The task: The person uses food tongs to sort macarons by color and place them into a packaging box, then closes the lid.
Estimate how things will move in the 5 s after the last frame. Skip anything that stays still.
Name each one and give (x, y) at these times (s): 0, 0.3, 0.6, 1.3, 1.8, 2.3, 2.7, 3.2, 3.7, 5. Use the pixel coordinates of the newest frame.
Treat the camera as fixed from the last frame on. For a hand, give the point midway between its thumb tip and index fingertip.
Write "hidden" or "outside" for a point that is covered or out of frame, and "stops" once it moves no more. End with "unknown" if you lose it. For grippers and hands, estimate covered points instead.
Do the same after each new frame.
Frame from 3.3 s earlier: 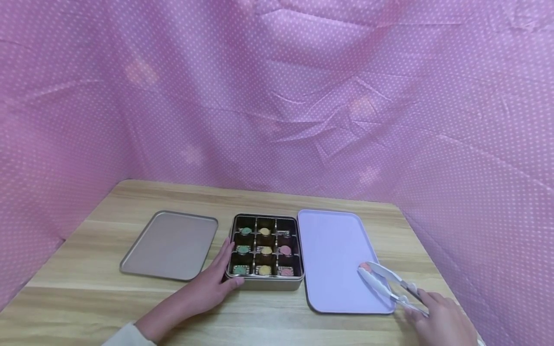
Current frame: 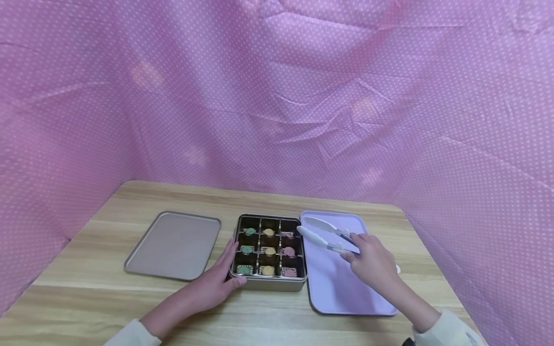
white food tongs: (339, 242) (355, 245) (365, 247) (398, 256) (414, 261) (416, 264) stops
right hand: (342, 243) (356, 245) (366, 248) (396, 257) (410, 268) (411, 275) (385, 256) (277, 286) (211, 291) (194, 276)

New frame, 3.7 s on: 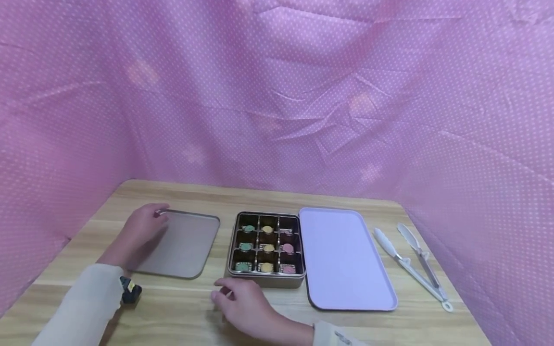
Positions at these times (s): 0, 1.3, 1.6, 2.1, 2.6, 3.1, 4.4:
square gold tin lid: (174, 244) (174, 246) (172, 245) (167, 246) (173, 236) (214, 233) (274, 231)
left hand: (166, 210) (155, 214) (153, 216) (147, 216) (149, 208) (181, 202) (249, 188)
right hand: (208, 288) (193, 274) (192, 270) (194, 262) (205, 250) (248, 247) (309, 236)

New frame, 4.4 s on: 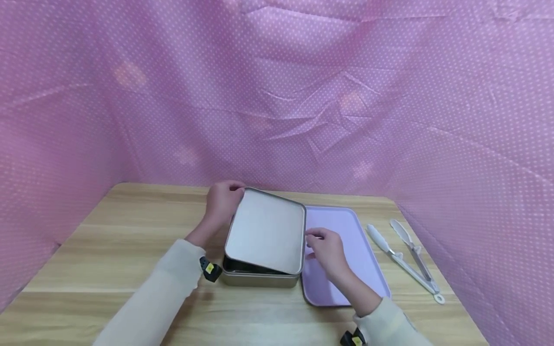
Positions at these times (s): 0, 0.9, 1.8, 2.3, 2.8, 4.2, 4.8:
square gold tin lid: (267, 231) (269, 218) (276, 201) (275, 199) (272, 217) (261, 240) (263, 241)
left hand: (241, 188) (234, 184) (232, 171) (226, 181) (225, 211) (228, 261) (229, 260)
right hand: (302, 235) (299, 234) (311, 214) (321, 201) (315, 205) (286, 214) (289, 215)

